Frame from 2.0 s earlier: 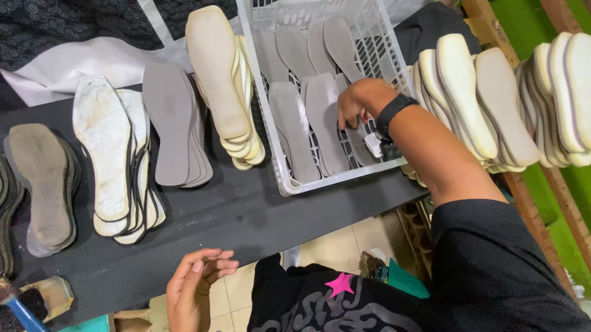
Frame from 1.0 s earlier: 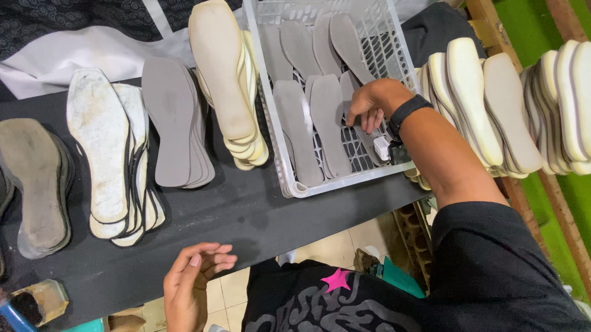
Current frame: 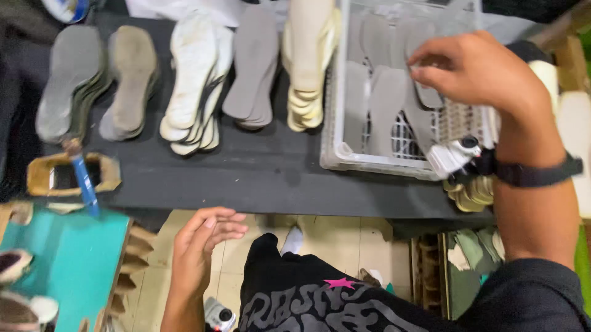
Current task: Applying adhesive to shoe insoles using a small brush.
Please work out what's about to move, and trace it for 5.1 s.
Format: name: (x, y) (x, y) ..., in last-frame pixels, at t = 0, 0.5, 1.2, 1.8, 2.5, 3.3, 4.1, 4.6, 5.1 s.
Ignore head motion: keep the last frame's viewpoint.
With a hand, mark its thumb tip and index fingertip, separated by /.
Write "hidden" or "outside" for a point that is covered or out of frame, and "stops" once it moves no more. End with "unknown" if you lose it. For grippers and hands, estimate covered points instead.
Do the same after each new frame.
gray foam insole: (253, 63) (253, 63) (258, 55) (67, 92) (16, 199) (17, 215) (8, 215) (6, 211) (13, 209)
blue-handled brush: (81, 175) (81, 175) (81, 175) (81, 175) (81, 175) (86, 162) (69, 174) (66, 168) (62, 174)
left hand: (211, 220)/(230, 212) (79, 224)/(104, 212) (18, 194)/(45, 189) (10, 159)/(24, 132) outside/(28, 170) outside/(31, 187) outside/(23, 188) outside/(24, 186) outside/(32, 183)
right hand: (419, 74)/(416, 59) (225, 169)/(219, 154) (241, 100)/(268, 79) (95, 163)/(112, 133) (99, 200)/(68, 181) (96, 187)/(68, 180) (62, 183)/(52, 174) (62, 173)/(57, 166) (56, 178)/(58, 173)

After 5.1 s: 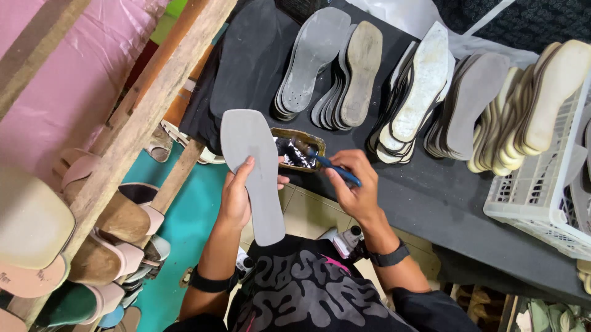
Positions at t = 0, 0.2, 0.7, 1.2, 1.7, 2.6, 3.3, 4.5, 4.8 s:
gray foam insole: (254, 173) (252, 175) (298, 175) (403, 201) (472, 232) (475, 256) (488, 271) (476, 245) (478, 221)
blue-handled brush: (325, 162) (341, 160) (417, 164) outside outside outside outside outside outside
left hand: (249, 157)/(271, 153) (228, 155)/(271, 152) (274, 146)/(318, 156) (395, 172)/(415, 197) (471, 204)/(476, 229) (460, 234)/(474, 254) (460, 246)/(508, 257) (468, 227)/(497, 223) (472, 208)/(497, 199)
right hand: (332, 168)/(338, 165) (351, 163)/(348, 157) (415, 172)/(419, 161) (515, 214)/(535, 211) (572, 281)/outside outside outside outside outside

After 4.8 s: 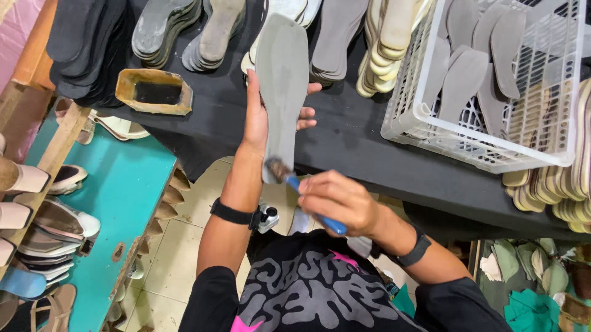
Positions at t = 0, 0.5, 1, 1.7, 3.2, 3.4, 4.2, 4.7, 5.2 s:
gray foam insole: (282, 94) (285, 90) (271, 90) (284, 104) (288, 92) (289, 96) (281, 85) (268, 75) (249, 65)
blue-handled brush: (305, 195) (310, 180) (340, 182) (319, 166) (328, 152) (337, 136) (327, 183) (304, 137) (275, 106)
left hand: (245, 71)/(303, 71) (248, 66)/(308, 67) (230, 70)/(295, 63) (245, 77)/(310, 80) (249, 68)/(313, 72) (251, 69)/(316, 74) (242, 62)/(304, 62) (229, 49)/(293, 52) (211, 37)/(275, 48)
right hand: (305, 200)/(304, 195) (308, 185)/(312, 180) (336, 191)/(340, 185) (322, 182)/(319, 171) (329, 158)/(328, 150) (336, 135)/(341, 129) (323, 192)/(322, 181) (307, 144)/(305, 135) (267, 110)/(269, 101)

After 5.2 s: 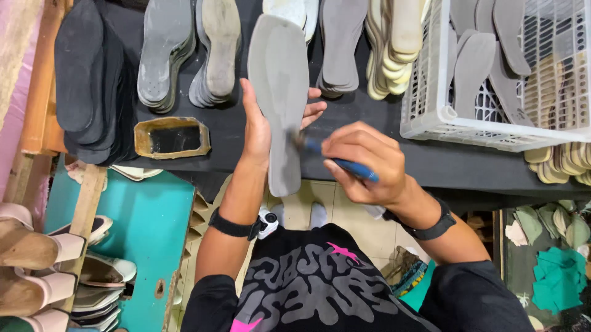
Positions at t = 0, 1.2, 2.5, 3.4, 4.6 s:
gray foam insole: (281, 103) (250, 143) (260, 138) (263, 140) (267, 145)
blue-handled brush: (334, 159) (275, 112) (285, 170) (308, 136) (292, 180)
left hand: (239, 82)/(305, 79) (214, 107)/(276, 109) (229, 106)/(278, 118) (236, 103)/(282, 114) (246, 109)/(287, 124)
right hand: (326, 163)/(328, 155) (284, 121)/(274, 118) (282, 180)/(283, 173) (307, 138)/(309, 129) (290, 187)/(291, 181)

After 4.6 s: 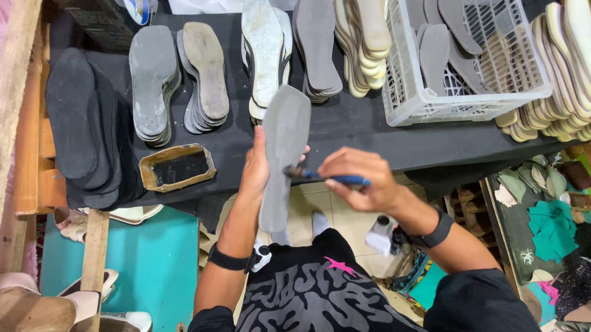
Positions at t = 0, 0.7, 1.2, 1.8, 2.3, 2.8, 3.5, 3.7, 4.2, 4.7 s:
gray foam insole: (282, 157) (282, 158) (277, 154) (276, 152) (291, 149) (320, 146) (350, 154) (348, 155) (358, 157) (370, 150)
blue-handled brush: (326, 177) (318, 172) (302, 179) (303, 164) (331, 115) (386, 95) (418, 133) (425, 173) (432, 143) (445, 153)
left hand: (257, 127)/(294, 134) (256, 129)/(295, 130) (250, 127)/(291, 132) (249, 125)/(288, 128) (270, 119)/(303, 120) (300, 116)/(328, 116) (327, 130)/(351, 122) (324, 131)/(352, 128) (333, 134)/(358, 123) (345, 129)/(375, 122)
right hand: (325, 184)/(326, 178) (318, 174)/(318, 169) (304, 188)/(302, 180) (305, 170)/(302, 164) (336, 117)/(335, 108) (385, 98)/(388, 88) (419, 141)/(424, 131) (425, 183)/(428, 176) (432, 148)/(439, 142) (443, 162)/(445, 155)

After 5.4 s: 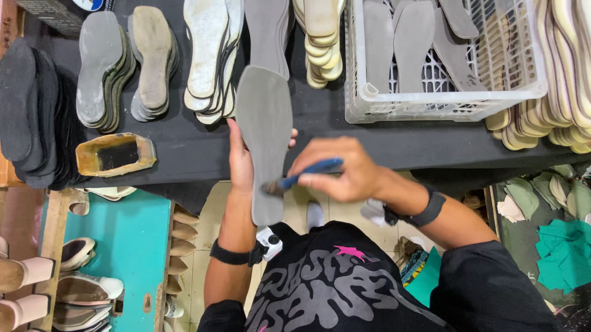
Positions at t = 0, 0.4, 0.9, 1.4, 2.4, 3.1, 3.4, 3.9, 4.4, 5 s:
gray foam insole: (265, 143) (273, 151) (269, 154) (275, 150) (258, 149) (205, 157) (172, 153) (152, 158) (119, 158) (31, 189)
blue-handled brush: (301, 175) (309, 105) (308, 137) (306, 120) (284, 153) (180, 125) (142, 177) (91, 150) (103, 172) (98, 192)
left hand: (226, 121)/(275, 111) (239, 126)/(282, 120) (237, 129)/(278, 125) (245, 124)/(287, 119) (227, 125)/(273, 124) (171, 134)/(213, 125) (131, 138)/(183, 128) (117, 140)/(147, 125) (73, 145)/(127, 128) outside/(26, 163)
right hand: (303, 182)/(297, 176) (304, 113)/(307, 102) (306, 146)/(304, 137) (303, 132)/(304, 124) (286, 158)/(281, 151) (185, 131)/(170, 128) (158, 190)/(137, 183) (100, 161)/(85, 156) (106, 186)/(99, 180) (101, 201)/(98, 197)

